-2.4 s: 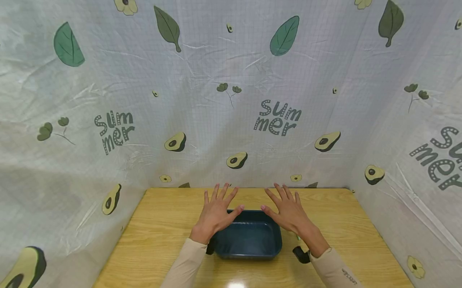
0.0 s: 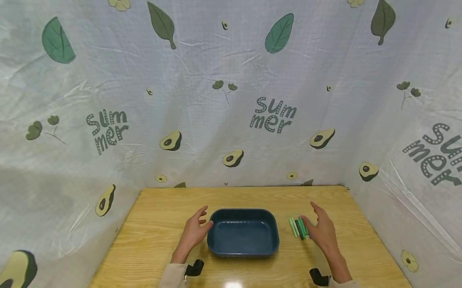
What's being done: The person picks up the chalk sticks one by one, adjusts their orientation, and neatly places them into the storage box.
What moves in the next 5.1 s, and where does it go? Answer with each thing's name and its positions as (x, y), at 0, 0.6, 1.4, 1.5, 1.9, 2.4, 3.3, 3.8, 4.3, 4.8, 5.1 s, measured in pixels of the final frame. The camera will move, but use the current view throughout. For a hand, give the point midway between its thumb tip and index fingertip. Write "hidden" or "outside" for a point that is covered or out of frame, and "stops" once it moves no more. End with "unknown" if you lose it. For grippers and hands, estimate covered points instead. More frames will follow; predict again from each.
mint green chalk stick: hidden hidden (313, 226) (313, 226) (314, 228) (314, 228) (312, 222) (304, 217) (293, 213) (278, 211) (270, 209)
left hand: (208, 214) (206, 222) (207, 227) stops
right hand: (304, 208) (312, 217) (316, 227) (316, 228) (316, 231) (316, 232) (313, 222) (303, 215) (291, 210) (276, 208) (269, 207)

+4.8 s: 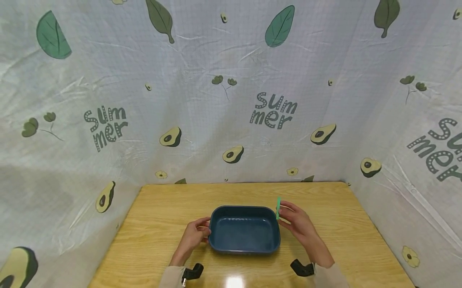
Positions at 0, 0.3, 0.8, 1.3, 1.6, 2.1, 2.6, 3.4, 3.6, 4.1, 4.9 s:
mint green chalk stick: (278, 209) (271, 207) (255, 209) (240, 217) (233, 221) (229, 224) (228, 226) (219, 232) stops
right hand: (276, 206) (269, 204) (253, 206) (238, 214) (232, 217) (226, 222) (225, 225) (232, 217) (238, 213) (254, 209) (286, 209)

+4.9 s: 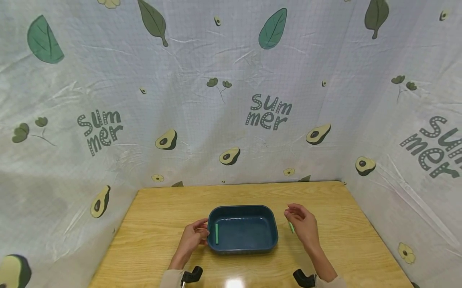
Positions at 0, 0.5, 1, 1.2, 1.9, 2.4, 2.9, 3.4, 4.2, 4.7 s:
blue chalk stick: (307, 223) (307, 223) (307, 223) (307, 223) (307, 223) (306, 222) (308, 223) (309, 221) (306, 216) (300, 215)
right hand: (283, 209) (297, 214) (305, 218) (307, 220) (309, 224) (307, 224) (307, 225) (307, 223) (304, 217) (297, 213)

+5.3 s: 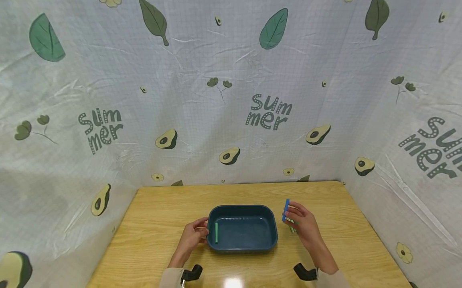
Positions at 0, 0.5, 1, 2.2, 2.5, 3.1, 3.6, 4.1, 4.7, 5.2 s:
blue chalk stick: (286, 210) (265, 216) (254, 213) (230, 224) (228, 227) (223, 234) stops
right hand: (283, 208) (263, 212) (252, 210) (227, 221) (224, 224) (225, 222) (237, 211) (247, 205) (264, 202) (279, 204)

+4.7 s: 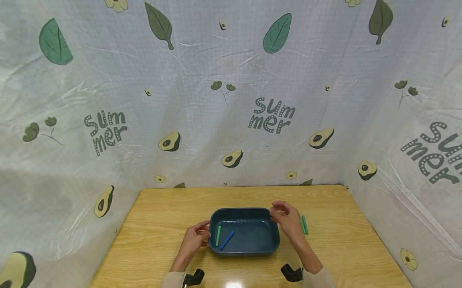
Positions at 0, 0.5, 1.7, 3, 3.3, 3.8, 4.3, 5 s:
right hand: (268, 207) (284, 209) (305, 220) stops

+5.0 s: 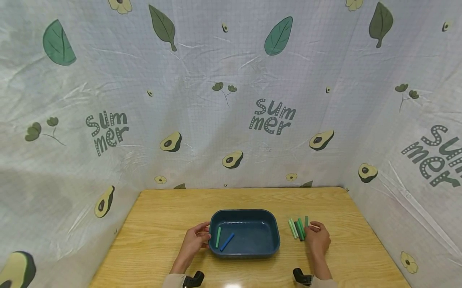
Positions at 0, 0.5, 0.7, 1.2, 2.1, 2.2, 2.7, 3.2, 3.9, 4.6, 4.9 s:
green chalk stick: (307, 223) (307, 222) (306, 221) (302, 219) (282, 211) (279, 211) (266, 213) (253, 220) (243, 232) (236, 239) (230, 242)
right hand: (306, 226) (305, 223) (303, 222) (300, 218) (281, 209) (278, 208) (264, 209) (251, 217) (240, 229) (237, 235) (236, 232)

